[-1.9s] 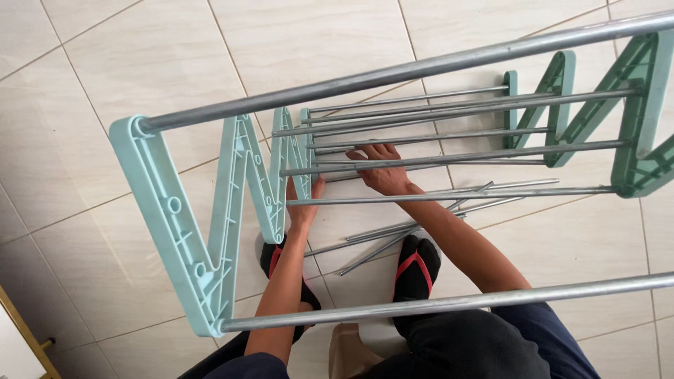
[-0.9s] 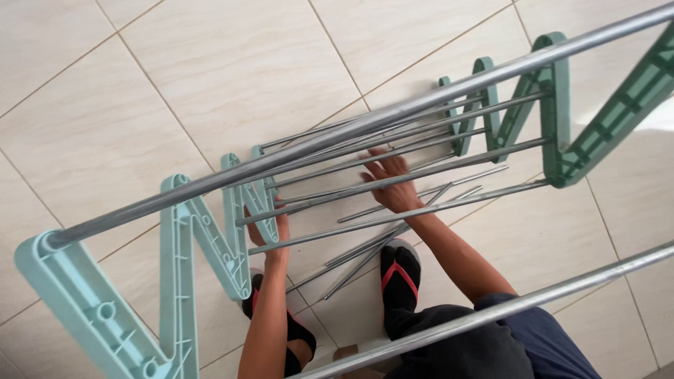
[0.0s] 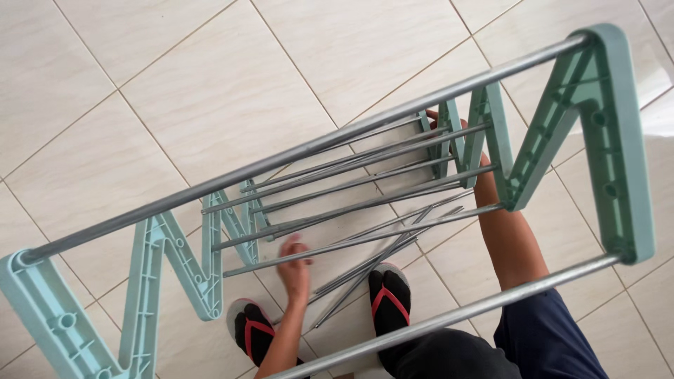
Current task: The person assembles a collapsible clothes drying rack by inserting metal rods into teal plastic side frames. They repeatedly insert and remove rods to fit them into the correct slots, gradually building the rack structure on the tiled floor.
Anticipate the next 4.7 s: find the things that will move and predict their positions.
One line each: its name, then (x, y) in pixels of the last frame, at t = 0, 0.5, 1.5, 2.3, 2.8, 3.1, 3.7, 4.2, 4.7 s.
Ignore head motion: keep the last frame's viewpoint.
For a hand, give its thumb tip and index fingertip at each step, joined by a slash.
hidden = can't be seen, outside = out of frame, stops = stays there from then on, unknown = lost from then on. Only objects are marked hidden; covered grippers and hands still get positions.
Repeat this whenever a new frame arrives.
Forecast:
teal rack frame with metal rods: (353, 200) (352, 208) (350, 211) (356, 213) (356, 215) (355, 213) (355, 218) stops
left hand: (299, 243)/(300, 235) (366, 151)/(365, 130) (359, 139)/(358, 130) (353, 163)/(361, 152) (351, 165)/(361, 154) (355, 174)/(358, 160) (351, 166)/(361, 153) stops
right hand: (440, 126)/(433, 114) (427, 136)/(427, 112) (421, 138)/(422, 116) (419, 132)/(422, 115) (417, 128)/(418, 112) (419, 130)/(418, 114) (419, 128)/(417, 115) (420, 128)/(418, 114) (417, 131)/(418, 122)

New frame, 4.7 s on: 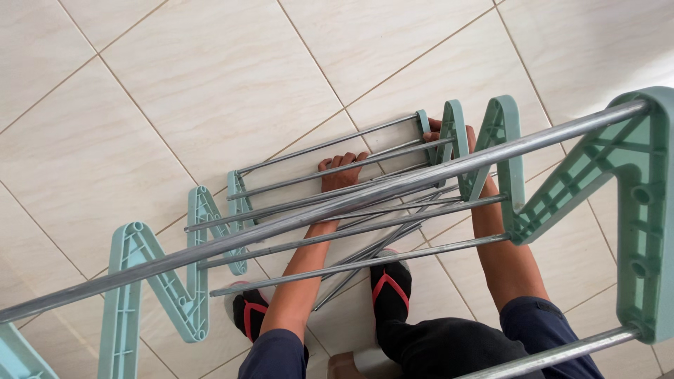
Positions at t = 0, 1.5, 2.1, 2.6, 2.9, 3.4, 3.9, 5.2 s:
teal rack frame with metal rods: (353, 221) (342, 216) (337, 212) (332, 194) (336, 189) (348, 186) (368, 194) (365, 187)
thin metal rod: (335, 169) (334, 166) (335, 162) (337, 158) (340, 158) (332, 185) (332, 185) (321, 198)
left hand: (360, 168)/(365, 153) (355, 167)/(363, 151) (357, 164)/(363, 153) (357, 154)/(365, 141) (357, 150)/(366, 132) (308, 228)/(307, 226) (238, 214)/(217, 214) (248, 223)/(245, 216)
right hand: (428, 134)/(429, 122) (431, 135)/(434, 123) (431, 133)/(434, 121) (441, 123)/(442, 107) (441, 122)/(443, 106) (452, 137)/(457, 126) (446, 138)/(440, 135) (277, 207)/(274, 199)

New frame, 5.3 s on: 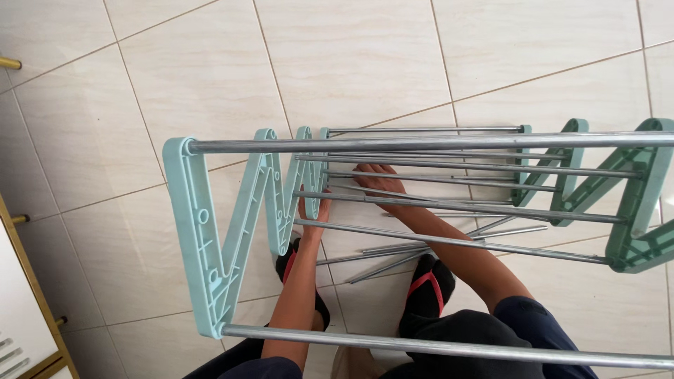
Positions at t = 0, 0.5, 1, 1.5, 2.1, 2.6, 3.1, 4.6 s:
left hand: (331, 192)/(318, 184) (333, 192)/(328, 195) (332, 190)/(324, 185) (332, 190)/(328, 188) (333, 193)/(330, 192) (334, 191)/(330, 190) (336, 194)/(330, 190) (337, 202)/(331, 201)
right hand: (358, 180)/(356, 172) (359, 181)/(358, 175) (359, 181)/(359, 173) (358, 178)/(360, 173) (360, 180)/(362, 169) (361, 183)/(364, 178) (361, 181)/(364, 174) (364, 201)/(358, 194)

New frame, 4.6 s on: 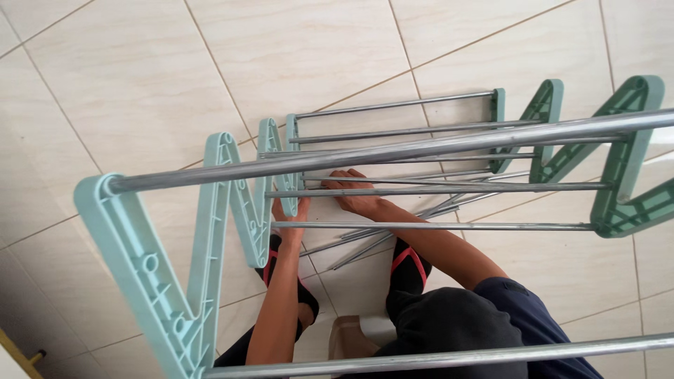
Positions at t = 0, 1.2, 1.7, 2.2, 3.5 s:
thin metal rod: (398, 180) (398, 177) (398, 176) (399, 179) (411, 184)
left hand: (305, 194)/(300, 194) (304, 193)/(298, 189) (306, 190)/(299, 187) (308, 190)/(301, 184) (433, 193)/(445, 175)
right hand: (333, 189)/(326, 183) (328, 188)/(328, 180) (327, 186)/(326, 177) (333, 190)/(332, 185) (518, 178)/(525, 167)

